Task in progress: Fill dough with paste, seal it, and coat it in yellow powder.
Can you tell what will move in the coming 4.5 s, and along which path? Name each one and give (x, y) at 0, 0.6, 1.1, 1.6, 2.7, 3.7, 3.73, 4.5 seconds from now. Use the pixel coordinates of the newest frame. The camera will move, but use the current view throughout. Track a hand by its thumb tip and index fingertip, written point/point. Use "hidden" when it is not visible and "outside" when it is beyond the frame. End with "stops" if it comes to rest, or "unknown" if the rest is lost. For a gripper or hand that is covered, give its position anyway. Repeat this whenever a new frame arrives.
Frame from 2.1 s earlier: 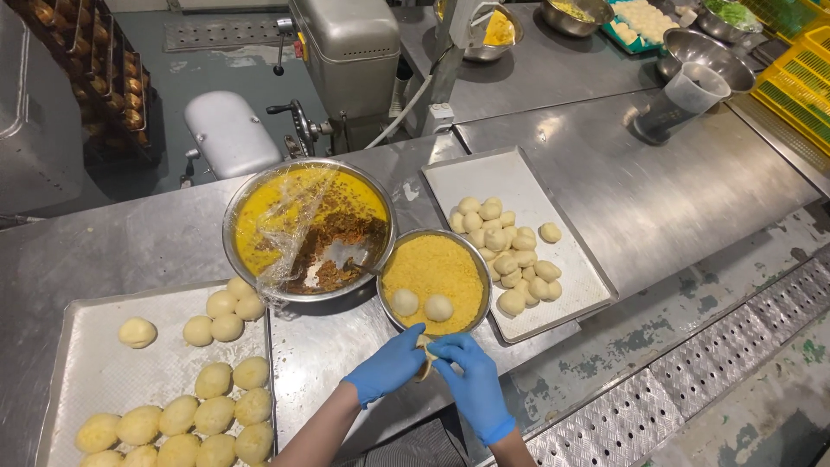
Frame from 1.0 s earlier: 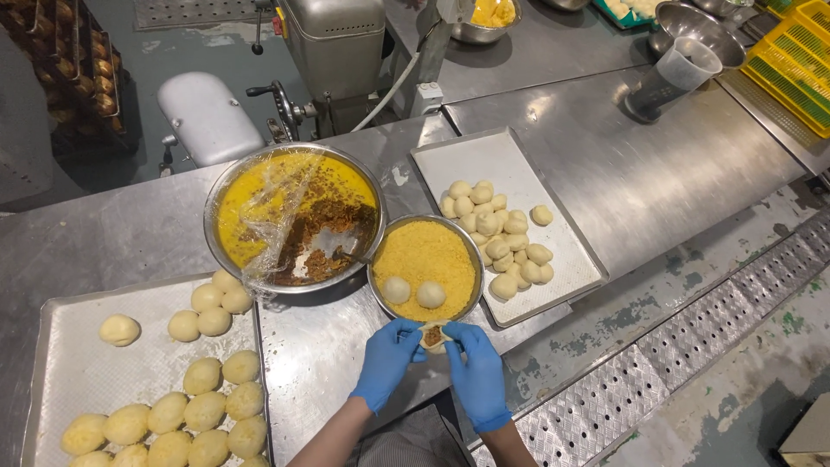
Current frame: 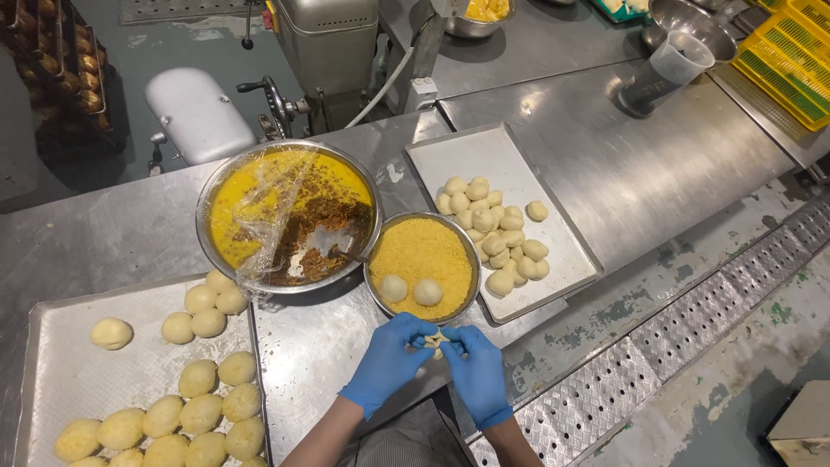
filled dough ball: (436, 341) (428, 338) (425, 362) (431, 350) (421, 337) (428, 341) (432, 346) (434, 308)
left hand: (431, 349)/(435, 332) (437, 340)/(429, 304) (423, 317)/(448, 333) (418, 317)/(441, 330) (408, 313)/(426, 312) (407, 320)/(432, 309) (410, 324)/(436, 314) (442, 307)/(439, 292)
right hand: (444, 345)/(446, 333) (440, 348)/(439, 326) (441, 363)/(432, 337) (435, 359)/(429, 333) (425, 364)/(437, 319) (458, 350)/(449, 331) (453, 347)/(446, 325) (474, 345)/(476, 318)

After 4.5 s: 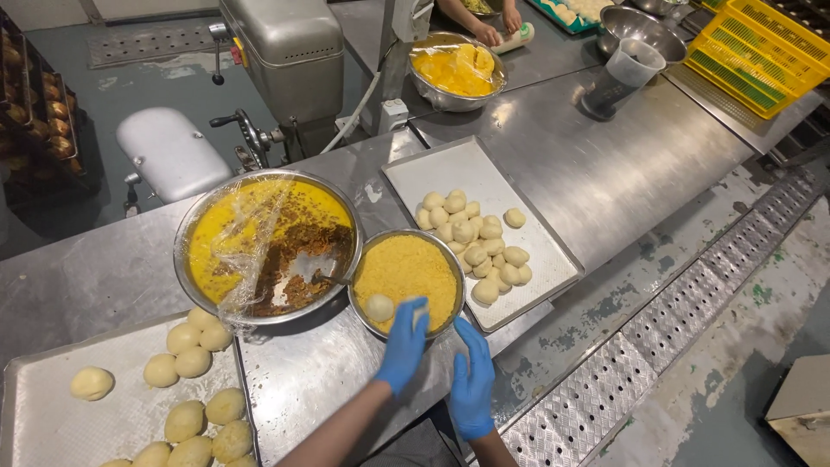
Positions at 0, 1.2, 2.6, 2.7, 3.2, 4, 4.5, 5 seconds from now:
filled dough ball: (419, 318) hidden (365, 286) stops
plain dough piece: (215, 336) (215, 336) (215, 336) (215, 336) (168, 320) (44, 328) (382, 349) (420, 377)
left hand: (426, 316)/(423, 302) (375, 306)/(378, 280) (208, 312)/(188, 314) (213, 312)/(186, 323) (174, 317)/(157, 321) (59, 326)/(9, 331) (372, 345)/(373, 335) (408, 343)/(413, 349)
right hand: (458, 351)/(459, 324) (405, 328)/(406, 295) (409, 315)/(416, 292) (409, 316)/(416, 292) (411, 318)/(417, 295) (414, 316)/(419, 295) (381, 347)/(384, 340) (431, 357)/(430, 360)

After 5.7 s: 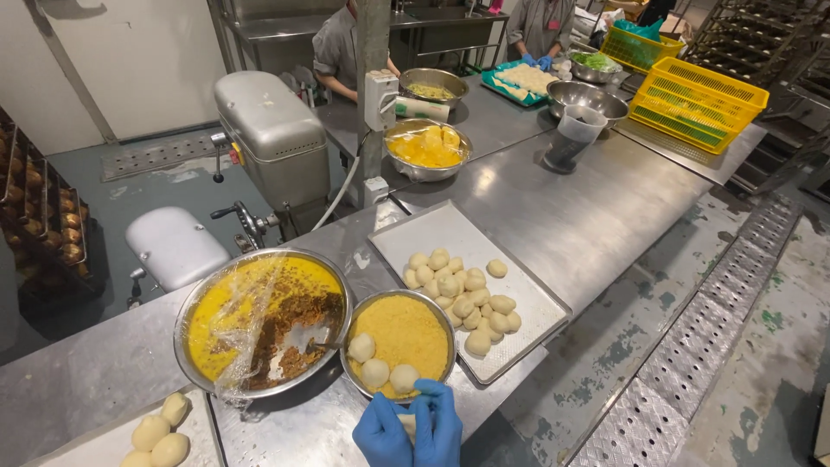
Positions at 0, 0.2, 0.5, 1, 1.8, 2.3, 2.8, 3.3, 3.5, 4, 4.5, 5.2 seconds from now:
plain dough piece: (407, 425) (412, 430) (409, 426) (389, 432) (425, 452) (417, 446) (405, 438) (427, 403) (433, 418) (436, 410) (434, 399) (434, 411)
left hand: (394, 401)/(411, 418) (392, 399)/(406, 418) (380, 384)/(394, 408) (368, 422)/(377, 432) (432, 413)/(430, 408) (420, 405)/(423, 400) (400, 392)/(403, 387) (417, 393)/(421, 388) (419, 392)/(425, 381) (432, 411)/(430, 384) (436, 401)/(431, 385) (428, 393)/(431, 385)
right hand: (423, 404)/(421, 393) (427, 402)/(426, 379) (444, 401)/(446, 353) (420, 418)/(420, 390) (423, 424)/(421, 371) (418, 421)/(417, 385) (422, 429)/(420, 395) (440, 407)/(441, 383) (444, 405)/(444, 388) (453, 400)/(449, 383) (455, 394)/(450, 372) (448, 389)/(446, 382)

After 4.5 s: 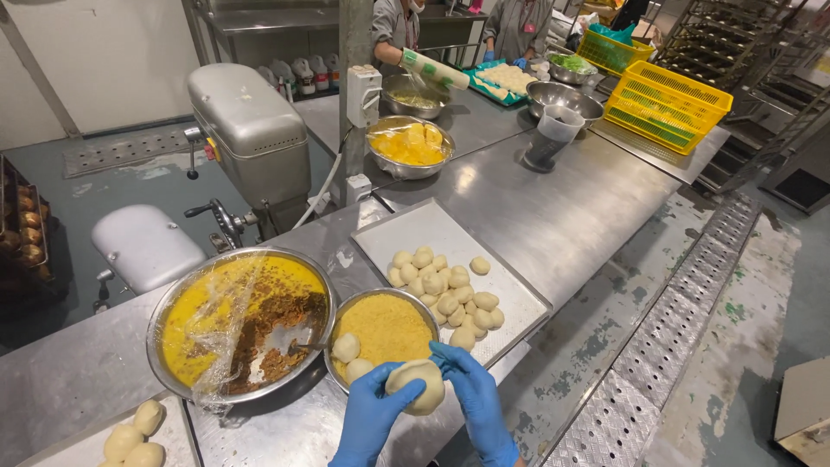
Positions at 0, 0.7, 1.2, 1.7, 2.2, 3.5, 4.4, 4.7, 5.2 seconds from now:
left hand: (421, 389)/(415, 374) (413, 381)/(415, 374) (417, 391)/(419, 378) (414, 391)/(413, 379) (417, 403)/(412, 384) (418, 399)/(410, 384) (405, 378)/(402, 369) (399, 377)/(400, 368) (416, 397)/(405, 368)
right hand: (439, 381)/(433, 360) (432, 377)/(430, 370) (434, 370)/(426, 367) (432, 371)/(427, 370) (430, 374)/(425, 382) (444, 360)/(431, 374) (449, 344)/(424, 355) (438, 348)/(426, 364) (428, 362)/(425, 364)

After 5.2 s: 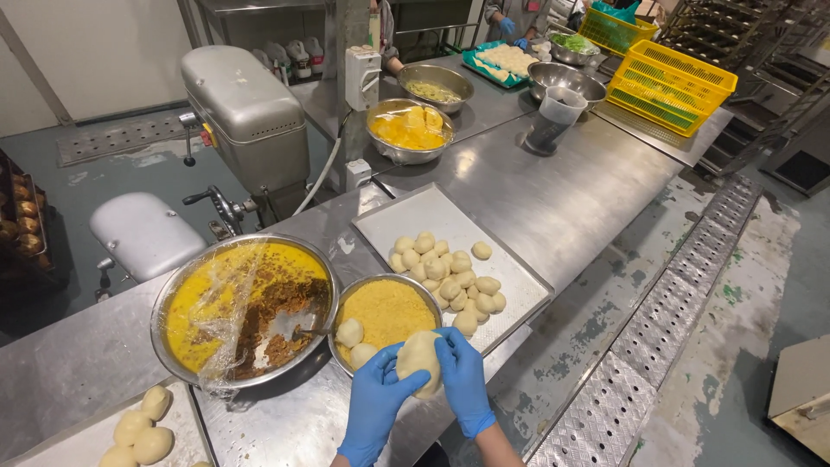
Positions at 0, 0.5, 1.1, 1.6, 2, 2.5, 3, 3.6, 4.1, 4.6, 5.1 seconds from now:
plain dough piece: (420, 363) (415, 363) (414, 360) (414, 368) (413, 374) (407, 378) (393, 387) (310, 412) (265, 419) (261, 417) (264, 409)
metal spoon: (311, 332) (311, 332) (311, 332) (311, 332) (311, 332) (311, 332) (311, 332) (311, 332) (297, 316) (267, 282) (265, 302)
left hand: (424, 375)/(413, 347) (413, 368)/(406, 349) (404, 367)/(393, 334) (404, 362)/(401, 347) (405, 366)/(402, 350) (403, 373)/(411, 344) (385, 380)/(383, 362) (298, 415)/(305, 395) (251, 423)/(257, 408) (246, 420)/(251, 406) (251, 413)/(256, 401)
right hand: (436, 340)/(432, 343) (420, 357)/(427, 341) (435, 375)/(431, 358) (418, 368)/(421, 353) (422, 366)/(424, 352) (413, 372)/(413, 353) (394, 386)/(397, 349) (335, 365)/(338, 333) (319, 317)/(318, 316) (286, 284)/(283, 281) (284, 310)/(284, 304)

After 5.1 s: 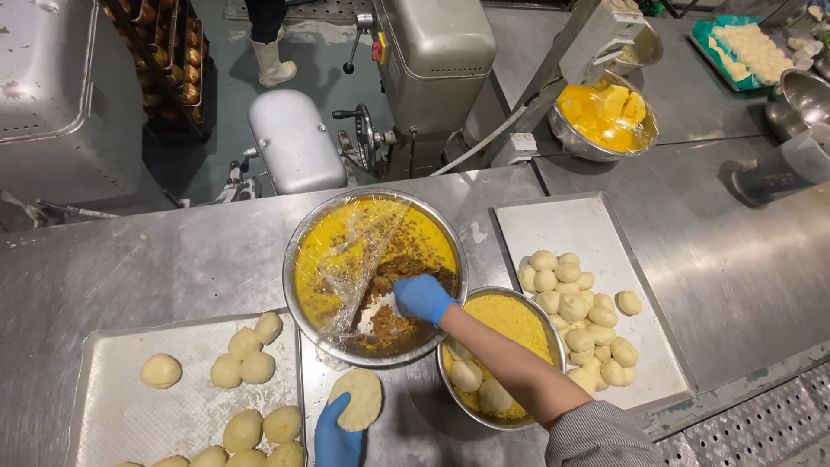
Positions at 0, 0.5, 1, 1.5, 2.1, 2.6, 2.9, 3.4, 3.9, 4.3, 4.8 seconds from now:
plain dough piece: (355, 398) (367, 401) (351, 392) (313, 374) (297, 424) (366, 390) (359, 386) (357, 383) (352, 387) (347, 403) (356, 407)
metal spoon: (389, 287) (379, 305) (369, 314) (354, 330) (364, 340) (368, 330) (383, 302) (402, 326) (403, 343) (401, 344) (401, 351)
left hand: (344, 400)/(349, 382) (354, 398)/(361, 385) (345, 389)/(345, 367) (303, 374)/(304, 349) (285, 422)/(291, 399) (354, 390)/(364, 368) (349, 385)/(357, 363) (348, 382)/(356, 360) (344, 384)/(349, 364) (337, 402)/(346, 382) (346, 405)/(355, 384)
right hand: (404, 302)/(406, 296) (398, 316)/(391, 305) (390, 318)/(372, 309) (380, 326)/(360, 321) (385, 336)/(382, 330) (378, 325)/(373, 319) (398, 314)/(393, 309) (418, 335)/(420, 335) (420, 347)/(423, 350) (420, 345)/(411, 337) (421, 349)/(409, 344)

